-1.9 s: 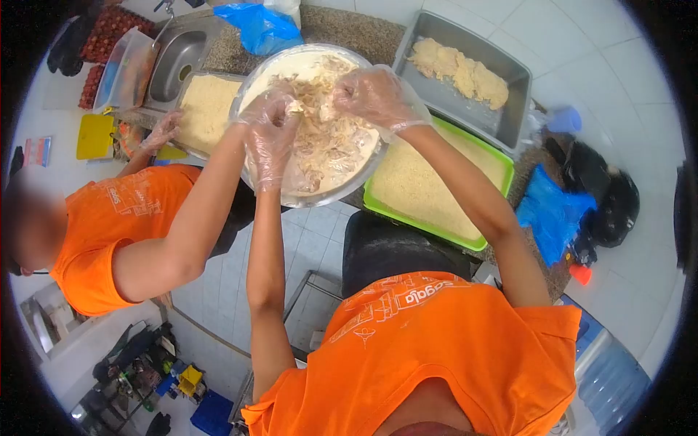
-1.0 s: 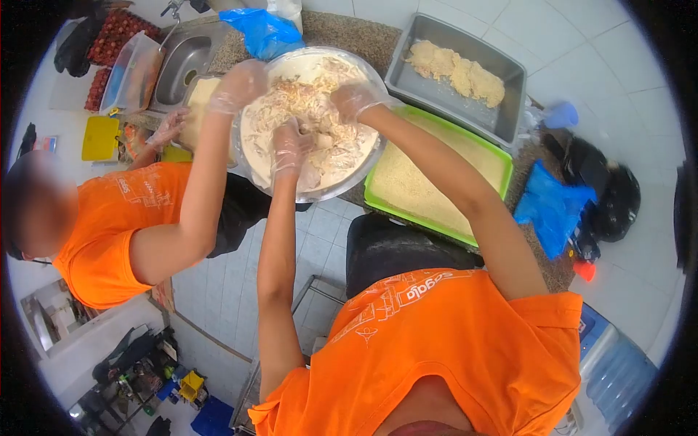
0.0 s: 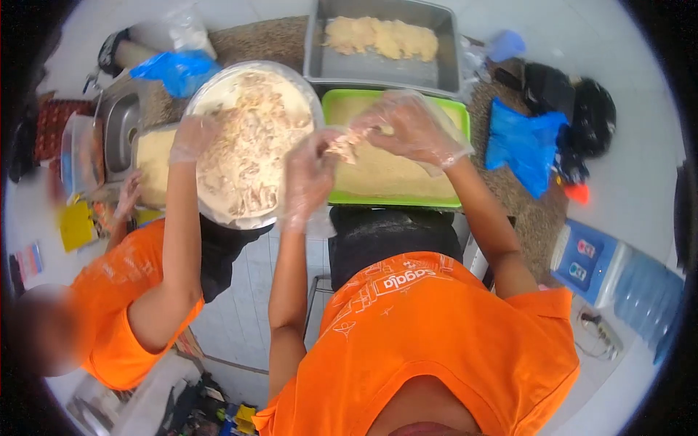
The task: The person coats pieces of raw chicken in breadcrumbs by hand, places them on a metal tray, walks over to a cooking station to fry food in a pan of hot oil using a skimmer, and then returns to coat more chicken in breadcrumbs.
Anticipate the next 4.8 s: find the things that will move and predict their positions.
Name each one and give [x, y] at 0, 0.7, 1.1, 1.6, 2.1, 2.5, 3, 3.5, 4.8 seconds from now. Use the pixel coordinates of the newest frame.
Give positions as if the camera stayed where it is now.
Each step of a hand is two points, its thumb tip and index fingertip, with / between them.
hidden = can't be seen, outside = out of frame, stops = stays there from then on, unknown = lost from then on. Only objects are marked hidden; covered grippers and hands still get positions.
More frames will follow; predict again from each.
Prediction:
chicken piece: [338, 149] [393, 144] [388, 135] [386, 140] [386, 130] [387, 125] [390, 129] [388, 143] [387, 141]
chicken piece: [353, 140] [405, 138] [406, 129] [408, 134] [406, 128] [405, 124] [406, 130] [414, 146] [413, 143]
left hand: [333, 155]/[336, 136] [383, 157]/[364, 133] [398, 160]/[393, 137] [376, 177]/[366, 161] [390, 140]/[380, 125] [394, 152]/[392, 123] [393, 149]/[391, 128] [374, 180]/[358, 163] [386, 151]/[387, 130]
right hand: [368, 133]/[362, 120] [424, 161]/[434, 143] [407, 152]/[406, 128] [433, 167]/[433, 165] [407, 138]/[408, 126] [411, 140]/[410, 125] [419, 145]/[417, 125] [441, 172]/[442, 167] [421, 151]/[416, 132]

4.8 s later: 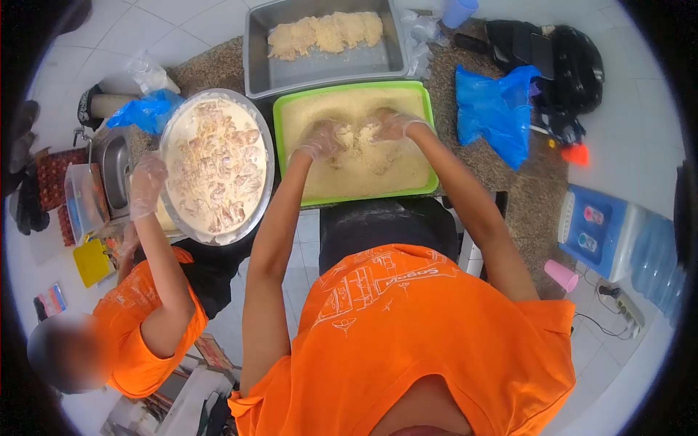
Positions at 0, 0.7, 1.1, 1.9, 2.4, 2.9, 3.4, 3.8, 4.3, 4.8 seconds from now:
chicken piece: [345, 137] [340, 134] [343, 117] [351, 130] [360, 132] [357, 127] [354, 116] [288, 37] [281, 73] [281, 73]
chicken piece: [369, 134] [372, 126] [364, 112] [367, 123] [376, 126] [371, 127] [367, 106] [304, 30] [294, 46] [283, 51]
left hand: [343, 148]/[342, 126] [341, 178]/[334, 168] [350, 129]/[349, 119] [333, 132]/[334, 124] [350, 145]/[356, 127] [350, 125]/[356, 110] [336, 119]/[347, 103] [264, 38]/[276, 24] [262, 44]/[270, 39] [243, 109]/[246, 80]
right hand: [376, 141]/[371, 121] [402, 159]/[405, 157] [356, 128]/[360, 115] [374, 122]/[366, 109] [388, 128]/[380, 112] [376, 130]/[367, 115] [373, 106]/[363, 91] [304, 22]/[292, 10] [294, 49]/[293, 43] [282, 58]/[276, 55]

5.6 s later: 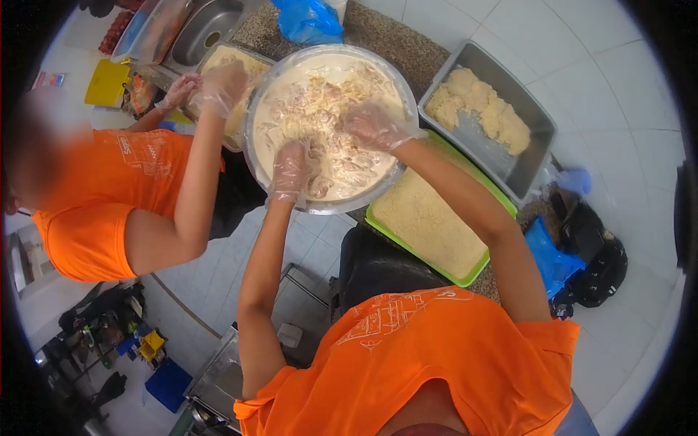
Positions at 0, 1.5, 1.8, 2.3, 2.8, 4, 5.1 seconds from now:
chicken piece: [310, 150] [336, 149] [421, 197] [450, 200] [450, 200] hidden [426, 198]
chicken piece: [344, 126] [397, 134] [470, 208] [484, 216] [484, 216] hidden [469, 219]
left hand: [313, 160]/[307, 149] [334, 154]/[330, 148] [419, 199]/[423, 187] [427, 201]/[438, 179] [440, 218]/[432, 201] [429, 237]/[423, 224] [436, 209]/[423, 184]
right hand: [354, 138]/[344, 130] [409, 135]/[397, 127] [473, 213]/[464, 205] [485, 230]/[491, 221] [470, 225]/[470, 223] [456, 234]/[448, 233] [467, 219]/[474, 208]

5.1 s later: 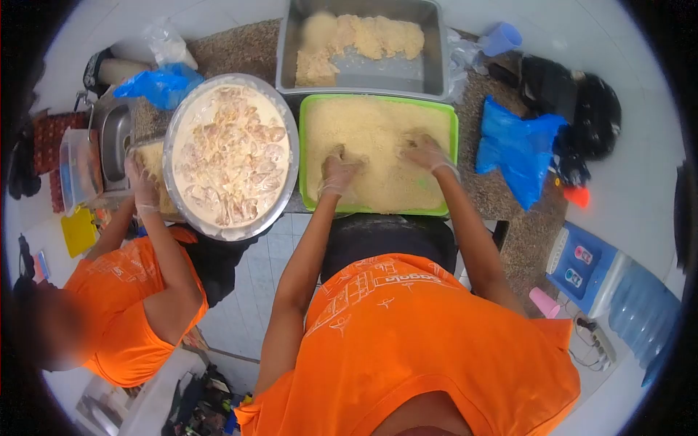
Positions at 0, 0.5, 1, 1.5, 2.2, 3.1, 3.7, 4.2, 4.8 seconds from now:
chicken piece: [349, 156] [357, 134] [358, 146] [359, 143] [361, 139] [353, 150] [359, 154] [362, 135] [383, 167]
chicken piece: [404, 147] [396, 123] [405, 140] [402, 140] [401, 139] [423, 153] [396, 153] [383, 130] [420, 162]
left hand: [363, 160]/[339, 145] [355, 150]/[353, 130] [372, 190]/[360, 176] [371, 159]/[373, 134] [376, 158]/[374, 131] [366, 167]/[358, 145] [370, 175]/[366, 150] [357, 143]/[360, 140] [373, 177]/[379, 158]
right hand: [402, 149]/[406, 133] [402, 140]/[401, 123] [403, 176]/[405, 173] [394, 153]/[393, 130] [388, 154]/[390, 131] [425, 164]/[421, 149] [396, 168]/[390, 150] [392, 141]/[387, 140] [438, 166]/[426, 150]

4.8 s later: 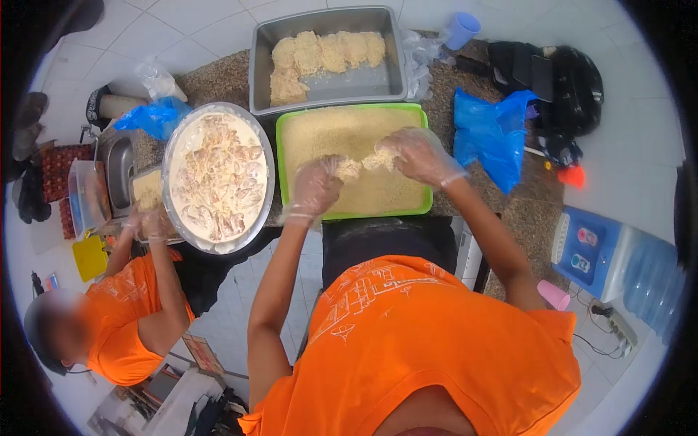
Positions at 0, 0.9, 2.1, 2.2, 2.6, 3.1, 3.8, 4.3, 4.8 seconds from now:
chicken piece: [347, 169] [306, 78] [303, 85] stops
chicken piece: [380, 159] [322, 61] [321, 73] stops
chicken piece: hidden hidden hidden hidden [239, 207] [217, 223] [207, 239] [197, 224] [195, 219]
left hand: [336, 179]/[341, 161] [287, 72]/[301, 58] [243, 197]/[236, 189] [241, 198]/[233, 191] [241, 208]/[234, 212] [216, 200]/[205, 196] [208, 241]/[200, 239] [197, 226]/[191, 223] [195, 221]/[190, 217]
right hand: [398, 159]/[384, 146] [329, 60]/[319, 48] [236, 151]/[237, 149] [234, 149]/[234, 147] [234, 169]/[231, 167] [237, 179]/[229, 167] [239, 175]/[229, 161] [234, 181]/[224, 174] [229, 178]/[230, 176]

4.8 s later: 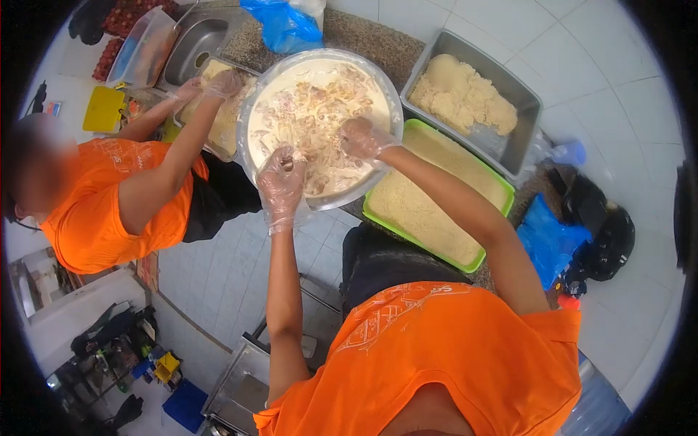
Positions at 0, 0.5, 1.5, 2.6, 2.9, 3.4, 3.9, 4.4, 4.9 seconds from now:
chicken piece: [297, 157] [302, 154] [439, 189] [440, 184] [436, 185] [436, 185] [436, 185] [420, 195] [439, 201]
chicken piece: [342, 136] [348, 129] [467, 198] [464, 192] [468, 196] [468, 196] [459, 192] [466, 206] [473, 208]
left hand: [299, 159]/[294, 151] [298, 160]/[291, 146] [442, 179]/[444, 170] [443, 208]/[448, 190] [410, 191]/[406, 179] [442, 203]/[439, 192] [438, 200]/[445, 177] [416, 201]/[420, 188] [438, 212]/[442, 197]
right hand: [346, 140]/[345, 139] [353, 137]/[347, 123] [476, 194]/[478, 186] [454, 204]/[456, 191] [480, 213]/[480, 209] [463, 200]/[461, 198] [451, 200]/[458, 179] [467, 219]/[465, 197] [474, 225]/[475, 209]

